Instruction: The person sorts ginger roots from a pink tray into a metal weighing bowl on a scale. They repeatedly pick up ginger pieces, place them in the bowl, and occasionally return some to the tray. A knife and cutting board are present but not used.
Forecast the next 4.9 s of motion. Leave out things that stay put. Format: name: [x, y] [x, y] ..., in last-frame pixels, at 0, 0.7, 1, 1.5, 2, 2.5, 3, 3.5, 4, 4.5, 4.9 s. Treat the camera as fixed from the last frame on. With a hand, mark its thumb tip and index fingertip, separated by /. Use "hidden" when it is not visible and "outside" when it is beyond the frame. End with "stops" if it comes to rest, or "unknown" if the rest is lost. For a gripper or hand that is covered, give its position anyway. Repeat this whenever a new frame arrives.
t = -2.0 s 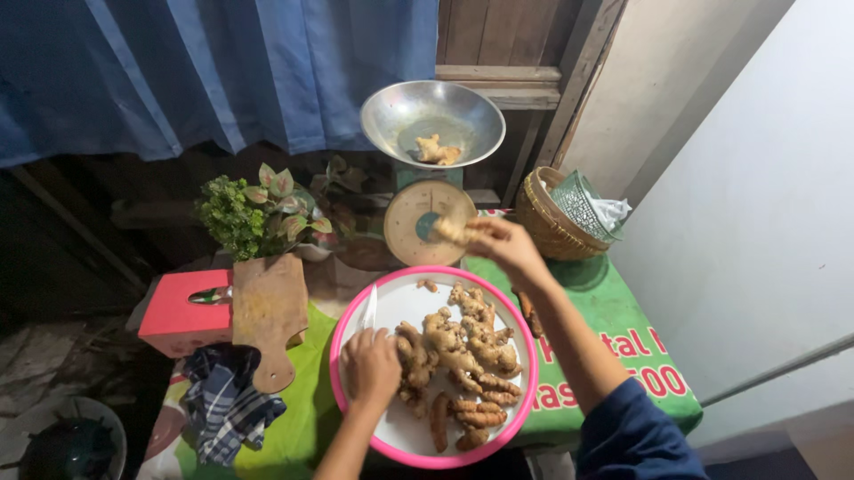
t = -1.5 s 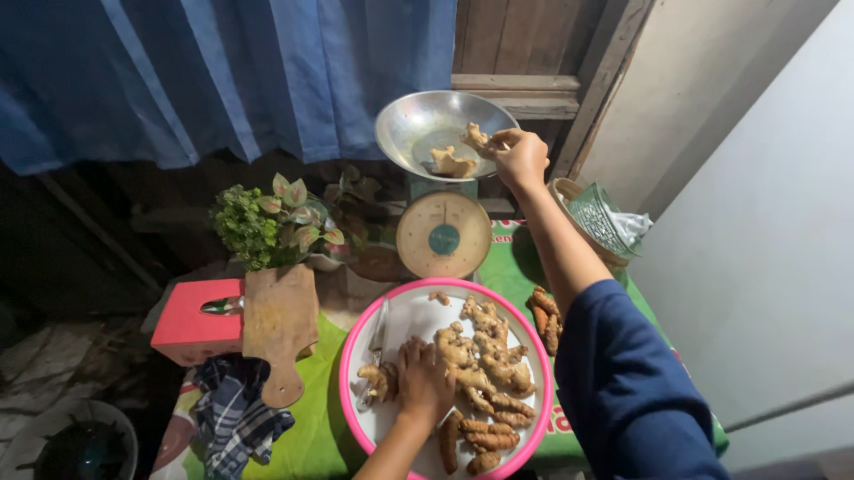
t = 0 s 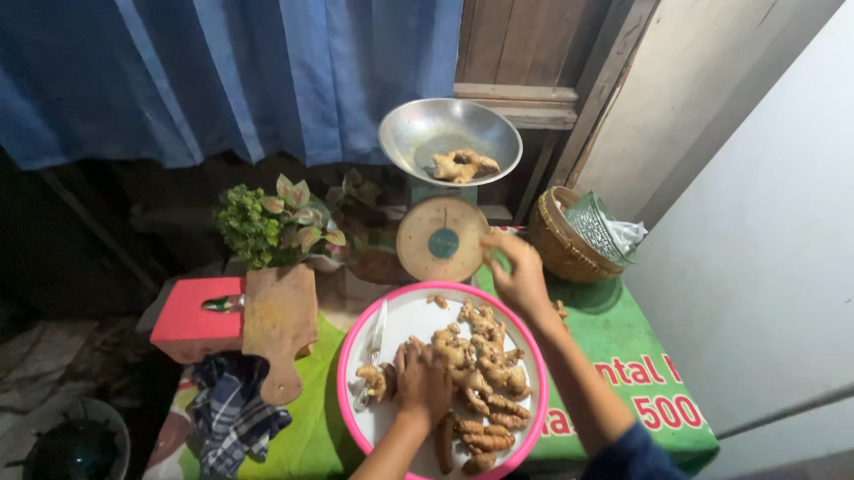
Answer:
small ginger knob: hidden hidden hidden hidden hidden hidden hidden hidden [478, 316] [475, 155] [460, 162]
left hand: [449, 369]/[438, 355] [391, 397]/[390, 382] [393, 405]/[393, 388] [391, 410]/[394, 391] [391, 408]/[395, 388] [388, 412]/[394, 392] [389, 411]/[395, 392] [383, 410]/[389, 388] [426, 346]/[418, 326] [422, 213]/[417, 178] [417, 211]/[412, 175]
right hand: [486, 254]/[484, 241] [540, 388]/[532, 392] [512, 403]/[511, 395] [488, 418]/[500, 388] [473, 417]/[483, 392] [525, 381]/[526, 376] [526, 366]/[523, 359] [466, 314]/[459, 310] [474, 321]/[467, 317] [479, 153]/[480, 149] [457, 171]/[462, 165]

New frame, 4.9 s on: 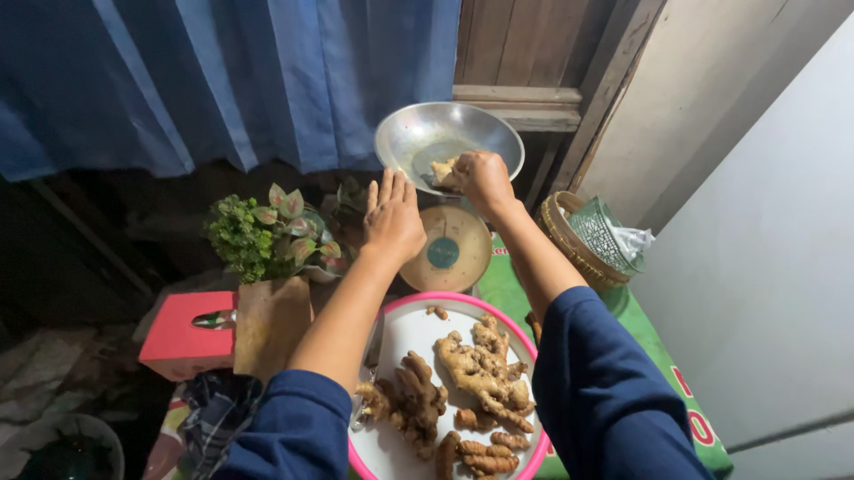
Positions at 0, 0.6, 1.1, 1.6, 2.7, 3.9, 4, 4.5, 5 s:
knobby ginger cluster: [419, 400] [419, 400] [418, 403] [392, 405] [408, 393] [418, 398] stops
left hand: [411, 217]/[406, 179] [403, 252]/[404, 217] [434, 451]/[446, 395] [383, 354]/[381, 350] [411, 405]/[410, 391] [407, 394]/[396, 380] [415, 392]/[398, 373] [412, 371]/[394, 349] [413, 368]/[406, 342]
right hand: [454, 174]/[459, 168] [499, 227]/[495, 219] [488, 406]/[486, 397] [480, 424]/[480, 415] [493, 400]/[492, 380] [516, 379]/[508, 367] [511, 373]/[506, 365] [509, 373]/[505, 365] [518, 372]/[515, 365]

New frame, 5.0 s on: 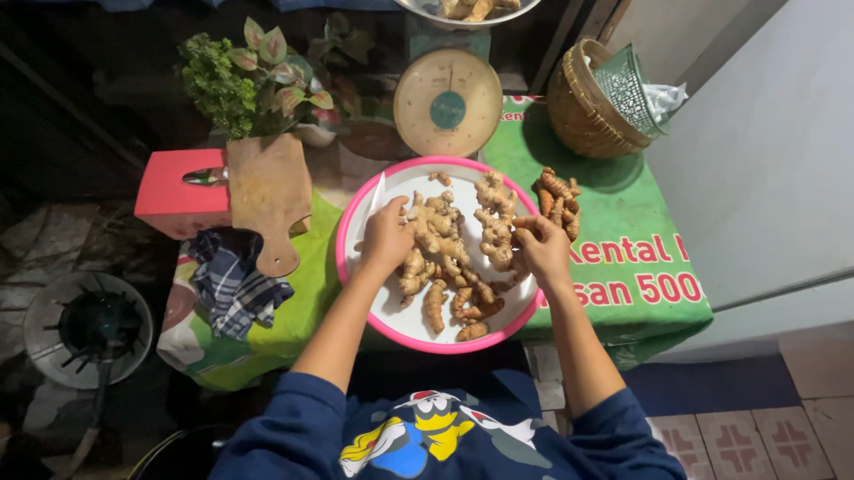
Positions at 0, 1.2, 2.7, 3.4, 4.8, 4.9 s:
large branched ginger cluster: [495, 221] [461, 222] [468, 210] stops
long pale ginger piece: hidden hidden [407, 200] [463, 71] outside outside
left hand: [415, 225]/[407, 200] [426, 287]/[437, 261] [387, 197]/[394, 180] [413, 126]/[398, 94] [446, 9]/outside [447, 10]/outside
right hand: [519, 229]/[516, 223] [488, 224]/[493, 221] [460, 221]/[448, 204] [485, 88]/[485, 64] outside outside

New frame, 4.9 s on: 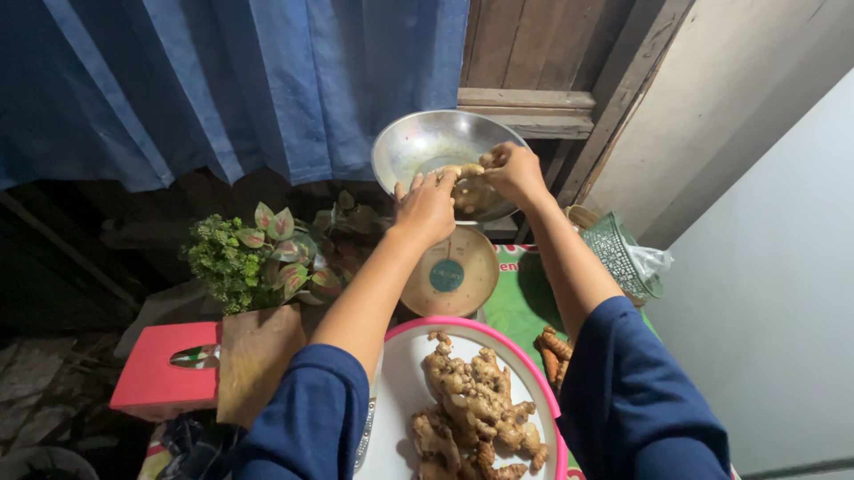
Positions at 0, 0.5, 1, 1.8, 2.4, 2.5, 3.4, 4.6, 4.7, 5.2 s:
metal weighing bowl: [454, 161] [454, 161] [454, 161] [454, 161] [454, 161] [454, 161] [452, 167] [447, 161] [431, 194] [473, 417]
long pale ginger piece: [463, 172] [458, 182] [455, 217] stops
short knobby ginger piece: hidden [502, 172] [454, 392] [451, 410] [453, 416] [453, 416] hidden hidden hidden hidden
left hand: [450, 203]/[452, 172] [462, 211]/[471, 184] [437, 416]/[439, 381] [434, 448]/[434, 396] [441, 450]/[436, 398] [441, 450]/[439, 398] [440, 440]/[433, 400] [440, 437]/[432, 394] [438, 428]/[428, 392] [378, 457]/[416, 445]
right hand: [480, 172]/[493, 155] [502, 184]/[510, 160] [460, 414]/[458, 378] [451, 433]/[462, 396] [457, 437]/[461, 402] [458, 437]/[461, 402] [474, 201]/[483, 199] [503, 217]/[497, 212] [509, 253]/[503, 247] outside/[552, 455]

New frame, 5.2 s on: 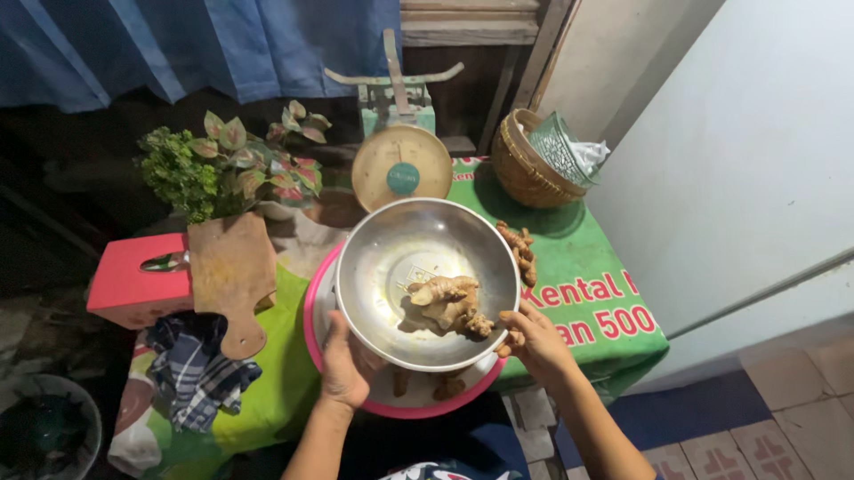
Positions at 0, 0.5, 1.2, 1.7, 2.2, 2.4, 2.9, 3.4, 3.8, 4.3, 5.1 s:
metal weighing bowl: [427, 284] [460, 307] [481, 319] [466, 313] [465, 309] [458, 308] [416, 288] [428, 296] [430, 294] [432, 293] [443, 282]
bunch of orange turmeric roots: [519, 251] [519, 251] [519, 251] [519, 251] [519, 251] [519, 251] [519, 251] [506, 240] [504, 233] [503, 238] [439, 275]
chunky pale ginger piece: [444, 309] [444, 309] [520, 330] [567, 300] [580, 309] stops
small ginger knob: [478, 324] [478, 324] [478, 324] [478, 324] [510, 349] [508, 342] hidden hidden hidden hidden hidden
long pale ginger piece: [442, 288] [442, 288] [521, 317] [565, 290] stops
left hand: [345, 318]/[379, 311] [426, 360]/[427, 342] [445, 365]/[445, 341] [435, 359]/[435, 342] [438, 361]/[431, 334] [432, 360]/[432, 344] [397, 345]/[398, 334] [404, 345]/[403, 331] [407, 340]/[410, 330] [408, 338]/[410, 326] [415, 331]/[419, 321]
right hand: [506, 317]/[493, 303] [490, 377]/[504, 286] [499, 354]/[494, 308] [563, 313]/[575, 280] [507, 352]/[505, 324] [501, 355]/[500, 340] [571, 279]/[581, 279] [493, 253]/[515, 223] [490, 252]/[508, 224] [483, 259]/[511, 234] [446, 298]/[437, 256]

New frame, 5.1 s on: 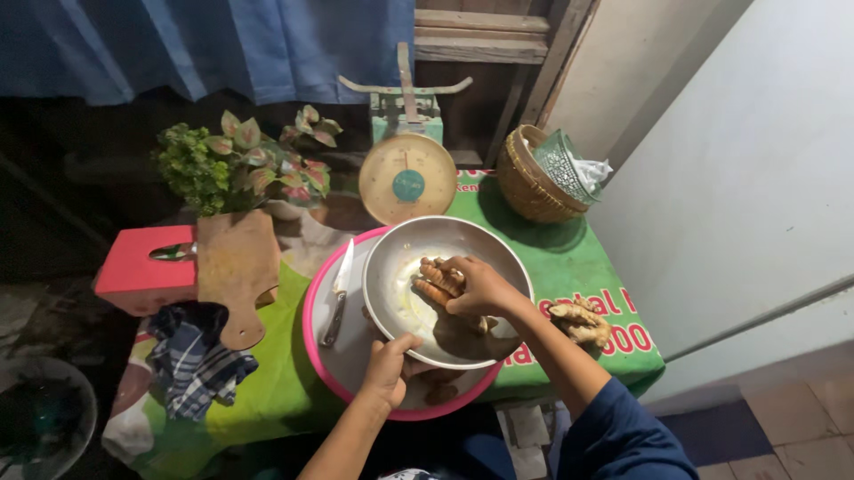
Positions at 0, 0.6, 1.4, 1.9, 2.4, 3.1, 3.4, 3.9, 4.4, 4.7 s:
metal weighing bowl: [447, 292] [419, 251] [399, 74] [403, 78] [400, 73] [400, 73] [400, 73] [398, 71] [411, 129] [413, 267]
bunch of orange turmeric roots: [443, 285] [402, 88] stops
left hand: [417, 338]/[421, 329] [371, 293]/[383, 281] [397, 302]/[396, 284] [401, 306]/[400, 289] [413, 332]/[400, 297] [413, 334]/[393, 292] [411, 298]/[392, 272] [376, 248]/[377, 240] [339, 251]/[354, 241] [356, 310]/[366, 302]
right hand: [449, 307]/[442, 266] [499, 257]/[496, 235] [453, 98]/[450, 100] [454, 101]/[452, 102] [431, 250]/[432, 235] [422, 321]/[423, 283] [427, 241]/[430, 224] [435, 102]/[425, 108] [481, 172]/[474, 169] [493, 301]/[484, 289]

